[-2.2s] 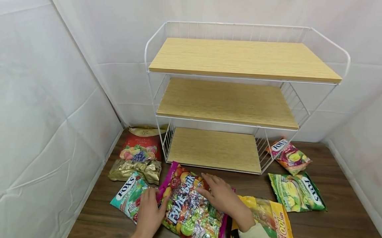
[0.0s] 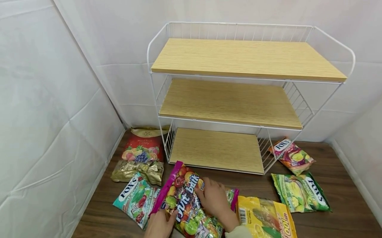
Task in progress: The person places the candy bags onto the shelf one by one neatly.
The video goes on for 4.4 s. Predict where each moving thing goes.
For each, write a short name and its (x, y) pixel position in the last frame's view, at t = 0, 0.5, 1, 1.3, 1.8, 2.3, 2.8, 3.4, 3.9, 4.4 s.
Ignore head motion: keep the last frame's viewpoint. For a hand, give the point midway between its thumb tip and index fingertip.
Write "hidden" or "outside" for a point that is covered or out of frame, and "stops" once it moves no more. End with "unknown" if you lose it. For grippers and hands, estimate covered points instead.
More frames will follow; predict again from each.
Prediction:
pink-edged assorted fruit candy bag: (192, 206) (194, 206) (195, 204) (195, 205) (195, 203) (196, 200) (197, 199) stops
left hand: (176, 213) (181, 211) (187, 200) (188, 198) (192, 196) (192, 191) (193, 185) (193, 179) (189, 179) (184, 183)
right hand: (200, 181) (200, 182) (201, 182) (200, 182) (201, 183) (202, 182) (204, 184) (209, 185) (210, 187) (214, 189)

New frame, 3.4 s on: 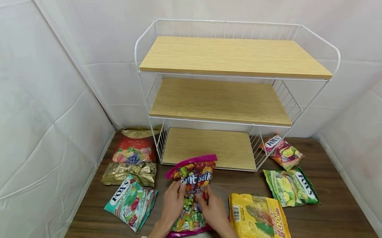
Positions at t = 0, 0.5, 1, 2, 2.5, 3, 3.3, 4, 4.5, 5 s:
left hand: (187, 179) (183, 179) (178, 184) (178, 188) (178, 188) (176, 189) (177, 191) (188, 197) (193, 200) (194, 202)
right hand: (202, 184) (203, 186) (207, 188) (208, 192) (212, 192) (211, 193) (209, 193) (204, 194) stops

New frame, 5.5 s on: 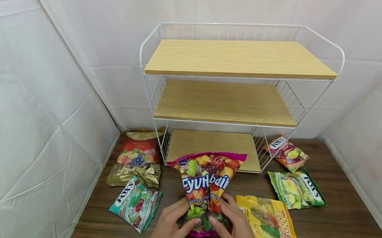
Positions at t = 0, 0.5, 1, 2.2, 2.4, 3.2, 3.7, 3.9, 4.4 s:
pink-edged assorted fruit candy bag: (205, 194) (207, 188) (209, 177) (210, 148) (212, 142) (213, 117) (210, 98) (210, 96) (211, 94)
left hand: (201, 206) (201, 206) (201, 202) (201, 179) (204, 174) (204, 155) (201, 142) (201, 141) (200, 138)
right hand: (209, 199) (210, 197) (210, 194) (212, 174) (214, 170) (214, 149) (210, 136) (212, 134) (213, 133)

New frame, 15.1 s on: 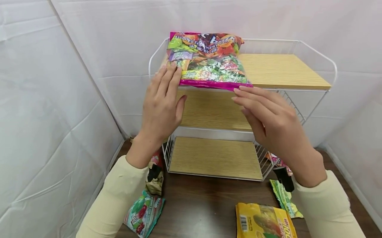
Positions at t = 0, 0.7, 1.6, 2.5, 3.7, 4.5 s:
yellow mango candy bag: (264, 223) (264, 223) (264, 223) (266, 224) (260, 219) (246, 211)
left hand: (185, 84) (213, 132) (239, 175) (249, 194) (237, 200) (225, 201)
right hand: (237, 104) (262, 149) (261, 204) (253, 228) (249, 224) (249, 214)

